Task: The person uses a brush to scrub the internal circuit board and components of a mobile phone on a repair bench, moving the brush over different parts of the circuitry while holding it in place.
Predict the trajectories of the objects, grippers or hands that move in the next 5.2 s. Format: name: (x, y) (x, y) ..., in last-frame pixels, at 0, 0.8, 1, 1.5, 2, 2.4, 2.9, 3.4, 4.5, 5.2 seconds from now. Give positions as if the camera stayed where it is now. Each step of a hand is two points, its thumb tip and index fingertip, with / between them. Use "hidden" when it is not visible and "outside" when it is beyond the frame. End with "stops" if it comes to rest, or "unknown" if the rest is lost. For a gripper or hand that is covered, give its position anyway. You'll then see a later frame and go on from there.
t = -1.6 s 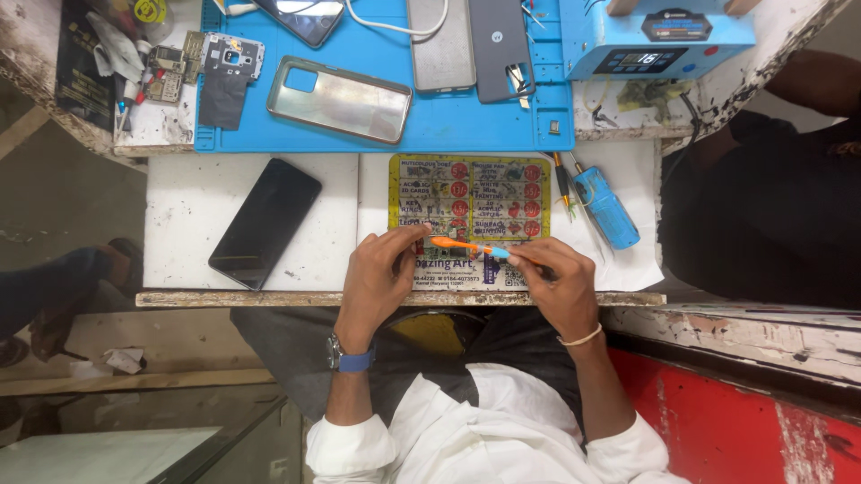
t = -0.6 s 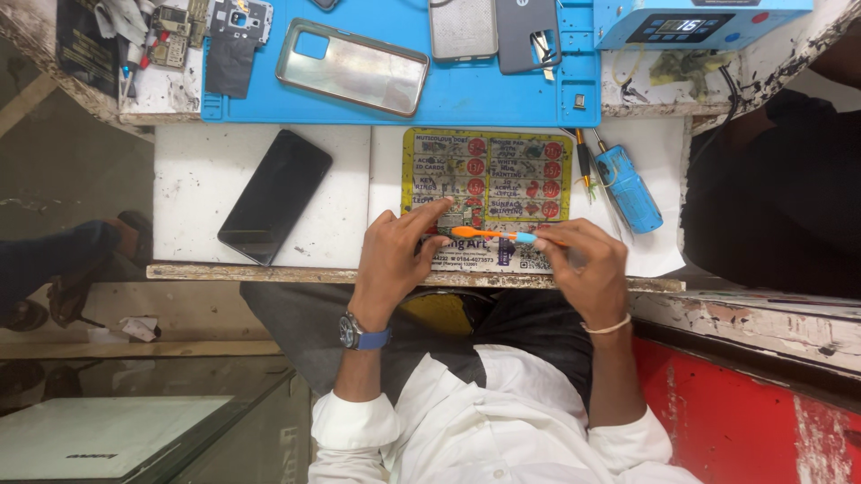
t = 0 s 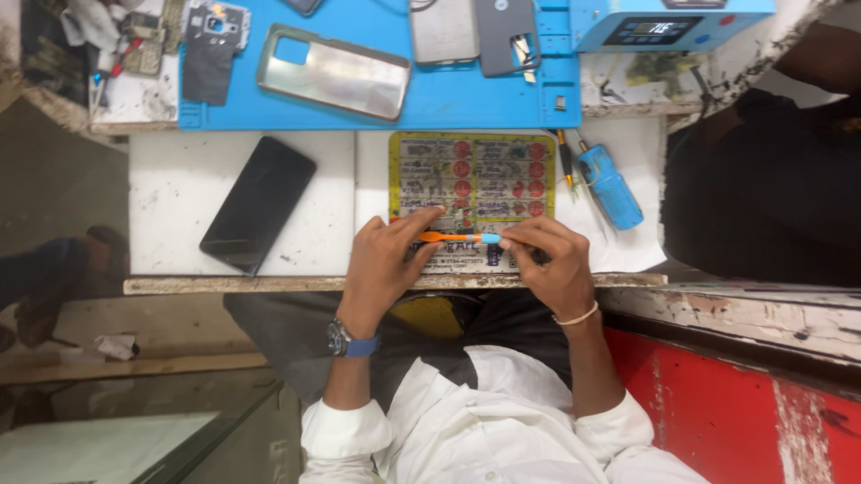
orange and blue toothbrush: (483, 238) (514, 238) (483, 233) (485, 236) (496, 239) (520, 239) (515, 240) (516, 242) (515, 242) (497, 240)
right hand: (509, 242)/(507, 228) (537, 237)/(536, 225) (508, 238)/(508, 226) (514, 240)/(515, 227) (518, 242)/(519, 229) (541, 241)/(541, 229) (536, 247)/(537, 233) (537, 247)/(536, 231) (535, 249)/(535, 234) (518, 247)/(517, 234)

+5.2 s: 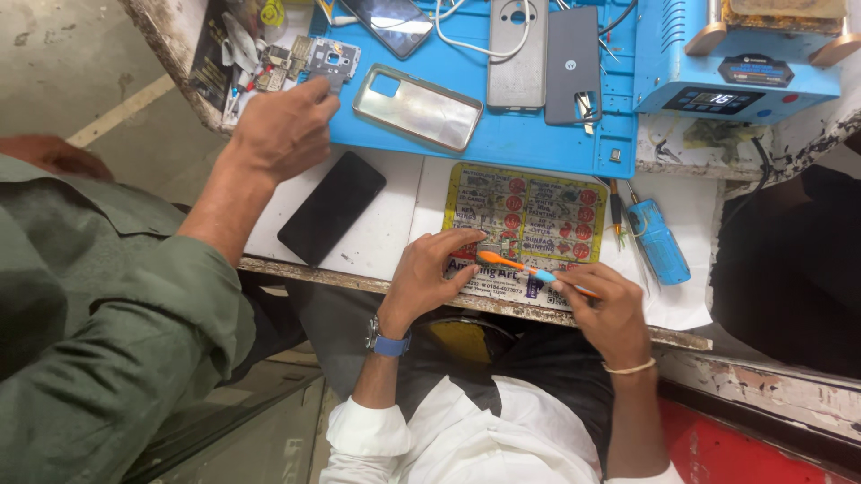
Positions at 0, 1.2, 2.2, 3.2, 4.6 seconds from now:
left hand: (476, 270)/(482, 233) (475, 269)/(483, 233) (481, 268)/(487, 252) stops
right hand: (556, 283)/(557, 270) (544, 281)/(544, 267) (547, 278)/(547, 263) (539, 276)/(543, 264) (548, 277)/(554, 265)

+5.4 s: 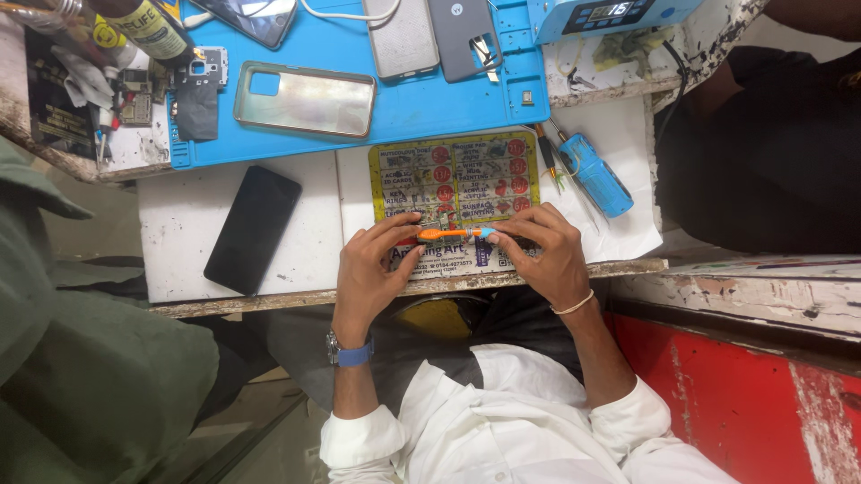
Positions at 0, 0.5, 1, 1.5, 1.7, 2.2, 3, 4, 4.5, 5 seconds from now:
dark grey Motorola phone back cover: (464, 24) (464, 24) outside outside outside outside outside outside stops
left hand: (420, 251)/(417, 231) (416, 208)/(410, 196) (459, 64)/(442, 60) (441, 61)/(438, 31) (449, 46)/(445, 28) outside (419, 67)/(408, 68) (381, 88)/(400, 78) (441, 253)/(425, 223) (440, 247)/(424, 211)

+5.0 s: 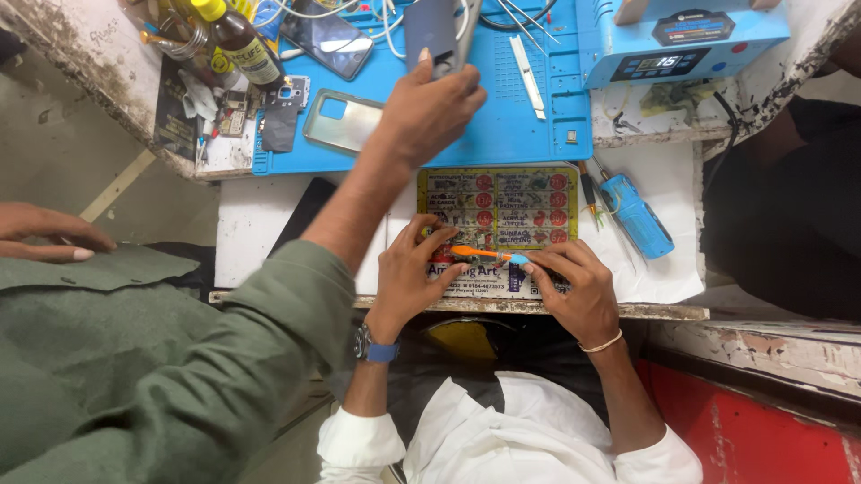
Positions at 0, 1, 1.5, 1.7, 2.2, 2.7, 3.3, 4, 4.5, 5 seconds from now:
orange and blue toothbrush: (511, 258) (500, 263) (493, 265) (494, 267) (496, 261) stops
small phone circuit board: (470, 255) (462, 258) (449, 256) (452, 254) (455, 252) (454, 245) (436, 260) (448, 256) (449, 254) (455, 255)
left hand: (464, 266)/(453, 231) (459, 270)/(448, 234) (451, 270)/(440, 239) (454, 273)/(442, 242) (452, 268)/(440, 239) (449, 263)/(441, 235) (447, 275)/(430, 242) (447, 271)/(434, 241) stops
right hand: (528, 266)/(531, 253) (521, 267)/(523, 256) (515, 265)/(512, 252) (517, 269)/(511, 254) (521, 264)/(522, 252) (522, 258)/(525, 250) (527, 260)/(527, 257) stops

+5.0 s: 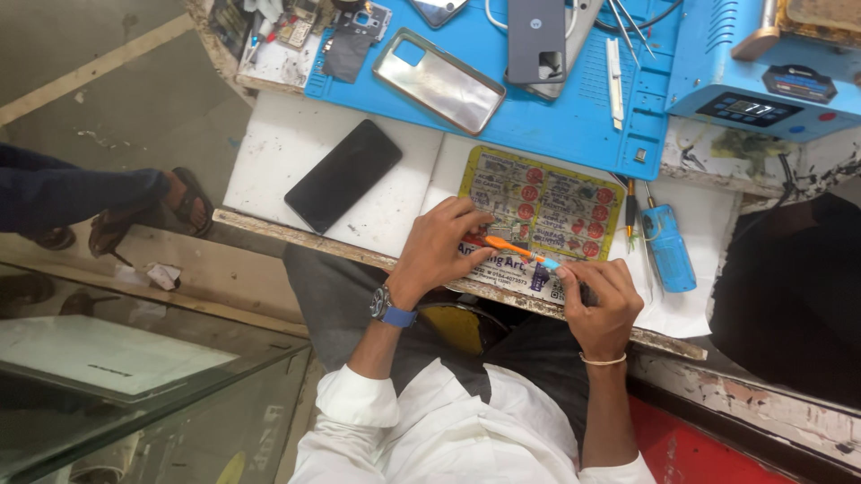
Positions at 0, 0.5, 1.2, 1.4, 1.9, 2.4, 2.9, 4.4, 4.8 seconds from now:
orange and blue toothbrush: (542, 261) (546, 256) (544, 258) (540, 262) (545, 258) (543, 260) (548, 254) (570, 262) (568, 263)
left hand: (492, 255)/(490, 222) (493, 255)/(490, 223) (493, 252)/(494, 218) (491, 252)/(495, 219) (495, 251)/(495, 219) (491, 252)/(493, 221) (490, 253)/(494, 220) (496, 256)/(496, 234) (511, 259)/(506, 233)
right hand: (563, 266)/(569, 263) (566, 263)/(572, 261) (567, 267)/(572, 261) (563, 271)/(569, 265) (565, 264)/(571, 260) (561, 268)/(569, 264) (563, 266)/(569, 264) (583, 274)/(586, 274) (581, 275)/(584, 275)

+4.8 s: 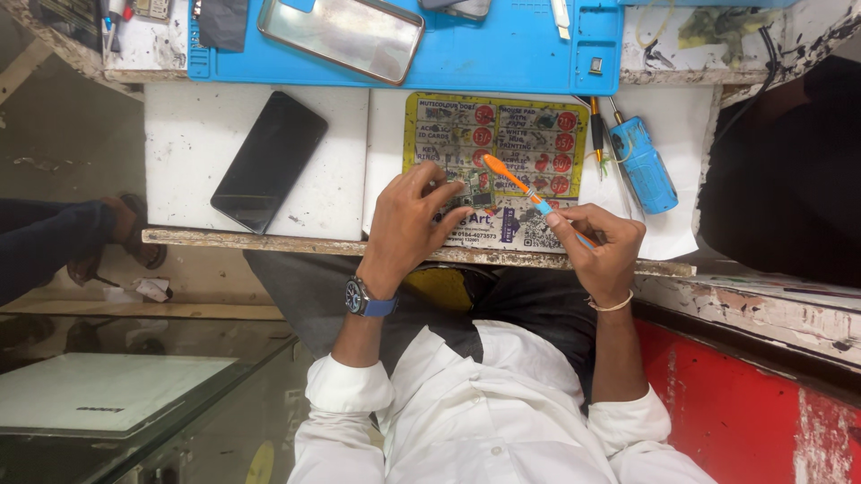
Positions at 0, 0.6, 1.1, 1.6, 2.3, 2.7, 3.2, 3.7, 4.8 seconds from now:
orange and blue toothbrush: (538, 202) (532, 207) (527, 208) (524, 203) (522, 210) (530, 212) (523, 229) stops
small phone circuit board: (471, 190) (471, 192) (468, 194) (455, 197) (461, 199) (465, 205) (465, 205) (465, 205) (471, 210)
left hand: (472, 214)/(461, 186) (461, 215)/(452, 200) (451, 207)/(447, 204) (443, 203)/(448, 202) (439, 209)/(444, 200) (442, 211)/(447, 199) (439, 191)/(437, 195) (418, 194)/(421, 193) (460, 208)/(456, 204)
right hand: (553, 214)/(558, 212) (548, 217)/(553, 216) (541, 216)/(548, 214) (541, 215)/(549, 213) (536, 219)/(544, 218) (544, 223)/(552, 220) (539, 237)/(543, 233) (538, 236)/(546, 237) (537, 240)/(544, 240)

